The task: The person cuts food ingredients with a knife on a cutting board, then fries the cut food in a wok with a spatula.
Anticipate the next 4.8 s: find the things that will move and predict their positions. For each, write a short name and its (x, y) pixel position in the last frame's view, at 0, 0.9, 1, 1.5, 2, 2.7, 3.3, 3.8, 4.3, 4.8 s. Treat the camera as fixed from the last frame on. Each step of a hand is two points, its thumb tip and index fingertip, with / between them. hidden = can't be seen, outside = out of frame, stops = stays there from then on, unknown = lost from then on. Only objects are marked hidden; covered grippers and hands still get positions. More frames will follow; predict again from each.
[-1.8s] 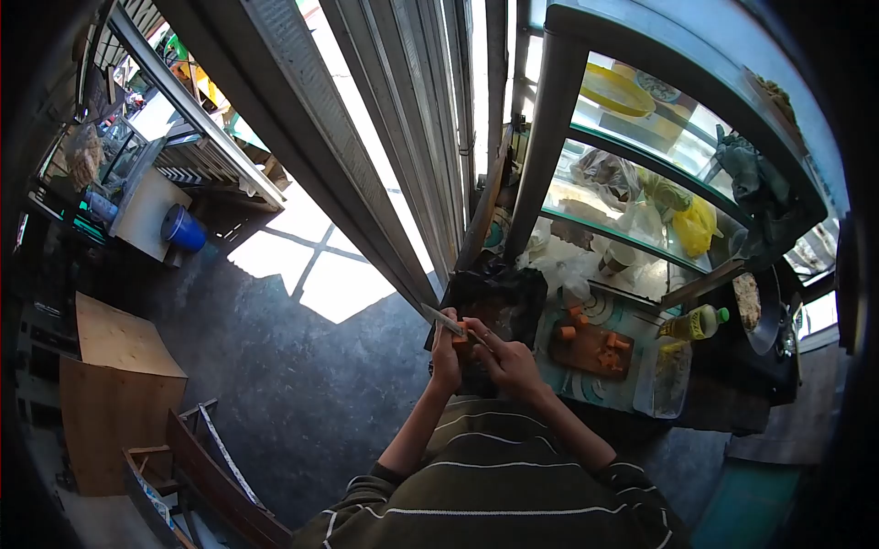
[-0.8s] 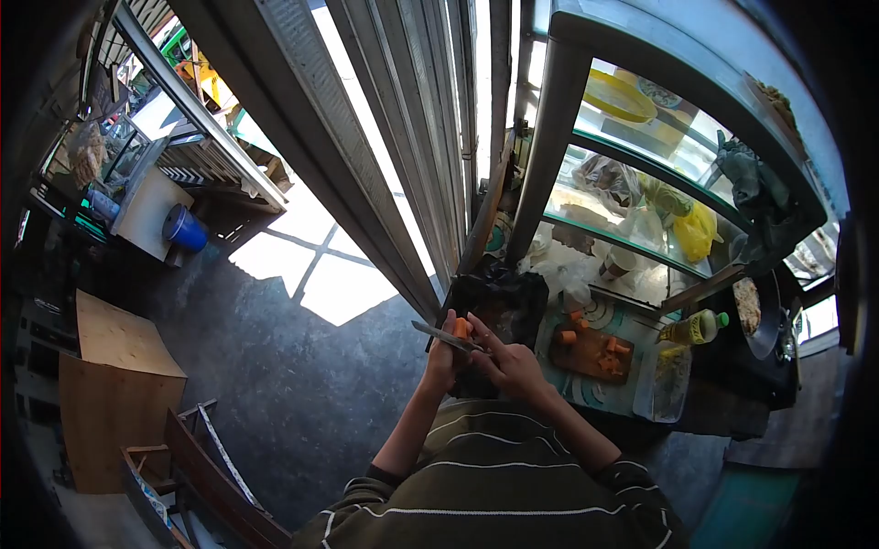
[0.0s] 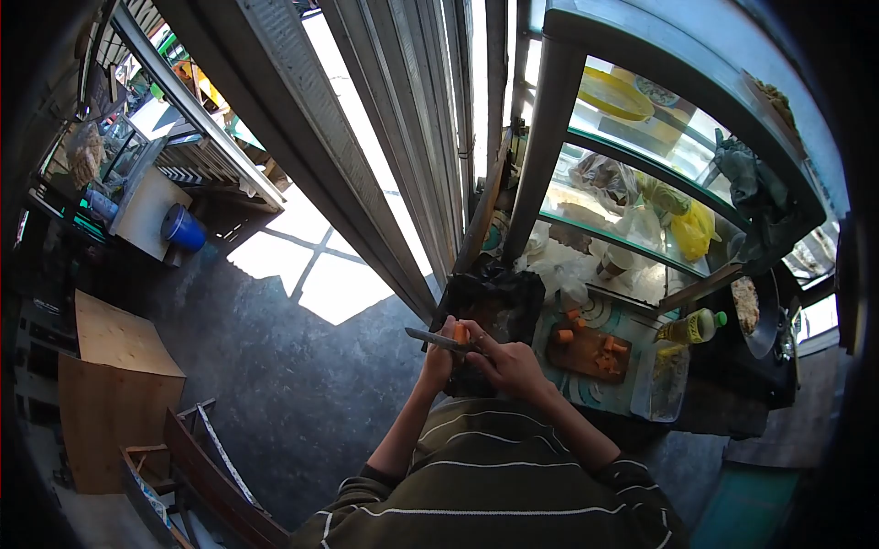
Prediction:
kitchen knife: (438, 339) (447, 311) (459, 306) (459, 315) (442, 337) (443, 332) (446, 316) (469, 315) (503, 307) (644, 409)
small carrot chunk: (459, 332) (465, 337) (465, 333) (456, 328) (460, 327) (467, 331) (463, 339) (441, 341) (483, 318) (615, 360)
left hand: (443, 315)/(463, 337) (449, 318)/(466, 330) (449, 316)/(470, 334) (440, 313)/(463, 332) (443, 312)/(465, 334) (451, 316)/(468, 337) (450, 323)/(469, 341) (427, 328)/(446, 348) (477, 310)/(484, 316) (616, 365)/(612, 352)
right hand: (472, 358)/(470, 318) (477, 344)/(470, 319) (487, 335)/(477, 312) (488, 334)/(476, 314) (477, 352)/(477, 311) (474, 354)/(475, 316) (478, 346)/(473, 317) (490, 338)/(476, 328) (514, 339)/(521, 339) (635, 410)/(633, 416)

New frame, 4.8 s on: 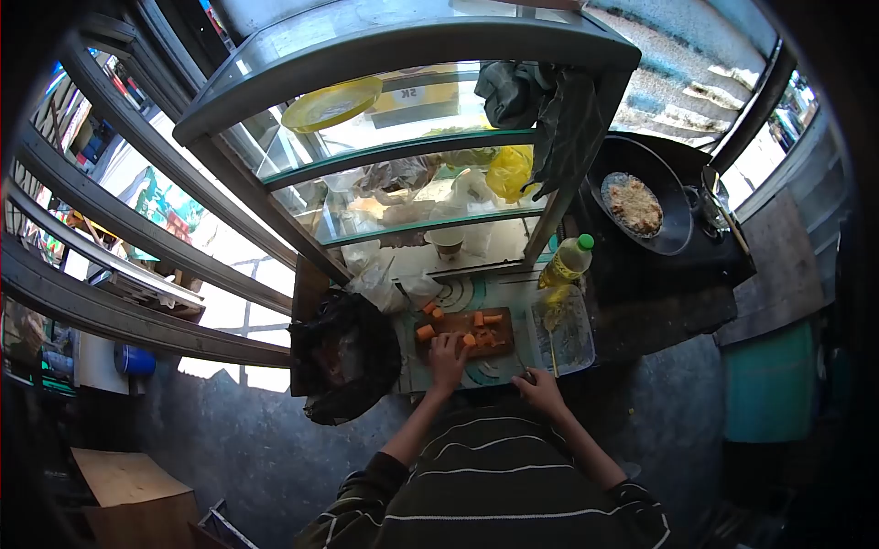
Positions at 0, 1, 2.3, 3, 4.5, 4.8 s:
kitchen knife: (527, 373) (423, 349) (270, 389) (267, 376) (288, 353) (295, 365)
thick carrot chunk: (424, 332) (404, 345) (294, 369) (293, 362) (289, 376) (288, 376)
left hand: (470, 344)/(461, 332) (393, 339)/(408, 338) (276, 367)/(296, 367) (272, 363)/(294, 360) (274, 371)/(289, 371) (269, 370)/(292, 370)
right hand: (513, 379)/(520, 384) (447, 364)/(449, 340) (292, 393)/(285, 356) (293, 383)/(284, 348) (309, 359)/(300, 366) (301, 364)/(301, 360)

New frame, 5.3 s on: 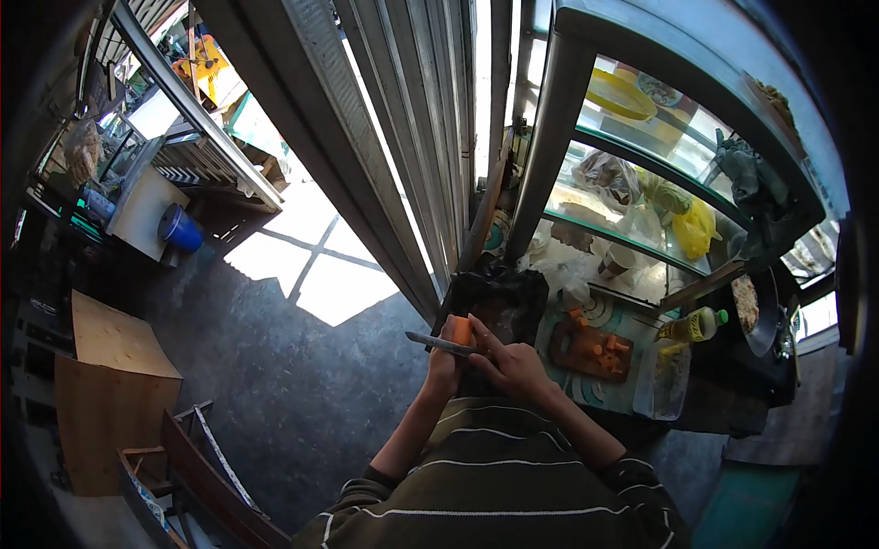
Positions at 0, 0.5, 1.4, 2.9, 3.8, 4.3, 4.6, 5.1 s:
kitchen knife: (439, 343) (440, 333) (454, 307) (437, 343) (448, 318) (443, 319) (446, 326) (475, 295)
right hand: (475, 359)/(478, 316) (475, 353)/(482, 311) (483, 342)/(477, 316) (471, 357)/(473, 314) (483, 347)/(476, 312) (479, 346)/(474, 311) (485, 346)/(476, 317) (495, 327)/(479, 306)

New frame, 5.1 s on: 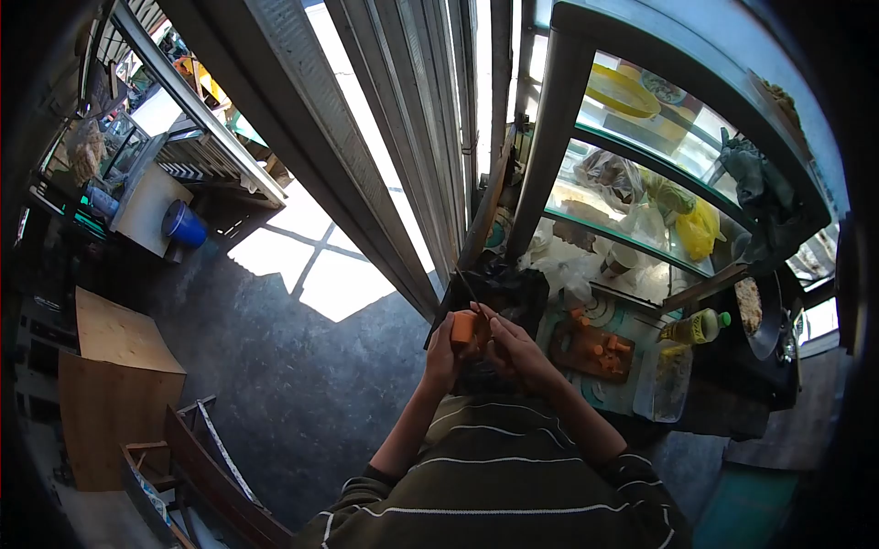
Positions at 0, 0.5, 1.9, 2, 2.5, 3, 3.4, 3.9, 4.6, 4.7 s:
kitchen knife: (472, 295) (467, 300) (469, 298) (470, 299) (442, 338) (441, 342) (439, 342) (439, 332) stops
right hand: (492, 328)/(476, 306) (487, 325)/(478, 313) (492, 331)/(486, 304) (496, 330)/(491, 302) (480, 351)/(479, 316) (475, 355)/(478, 313) (474, 357)/(475, 318) (477, 352)/(476, 316) stops

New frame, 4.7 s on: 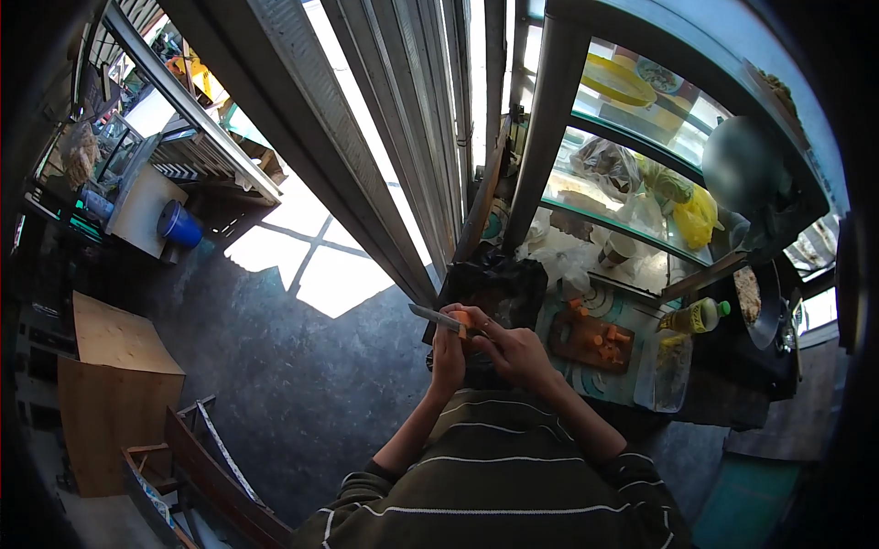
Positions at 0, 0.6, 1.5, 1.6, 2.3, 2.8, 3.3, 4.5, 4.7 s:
kitchen knife: (439, 318) (458, 298) (439, 322) (436, 332) (439, 327) (439, 319) (440, 309) (439, 333) (440, 326)
left hand: (448, 318)/(462, 310) (443, 314)/(461, 310) (440, 307)/(466, 319) (444, 306)/(467, 317) (447, 304)/(469, 313) (446, 304)/(470, 312) (445, 311)/(467, 313) (444, 301)/(467, 315) (448, 300)/(473, 314)

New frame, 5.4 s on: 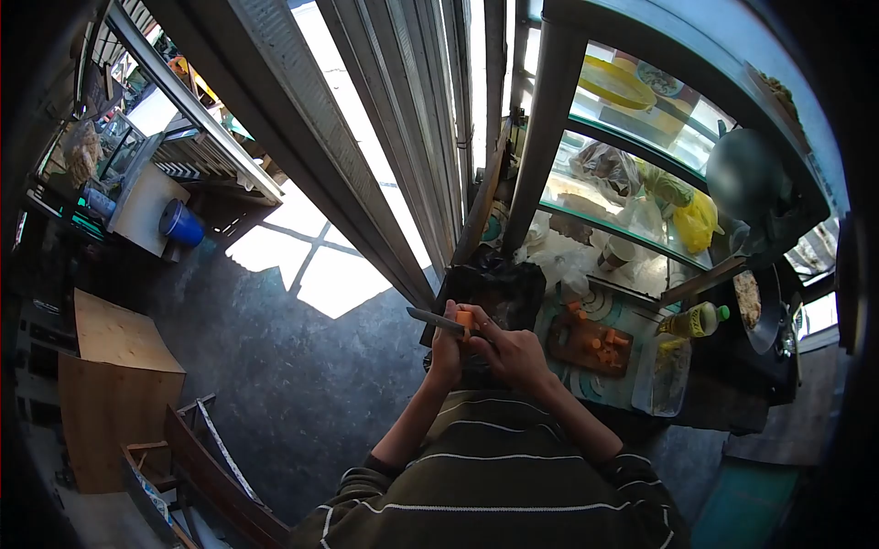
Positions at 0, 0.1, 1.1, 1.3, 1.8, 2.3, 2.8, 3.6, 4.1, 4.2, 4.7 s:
kitchen knife: (437, 320) (438, 315) (439, 315) (437, 328) (438, 337) (437, 335) (438, 335) (441, 329) (443, 317) (446, 309) (483, 292)
right hand: (475, 344)/(475, 305) (476, 340)/(474, 303) (480, 336)/(481, 300) (471, 346)/(475, 302) (473, 351)/(478, 306) (473, 349)/(477, 306) (471, 351)/(476, 308) (479, 347)/(484, 302) (482, 341)/(480, 305) (482, 336)/(479, 303) (498, 320)/(485, 300)

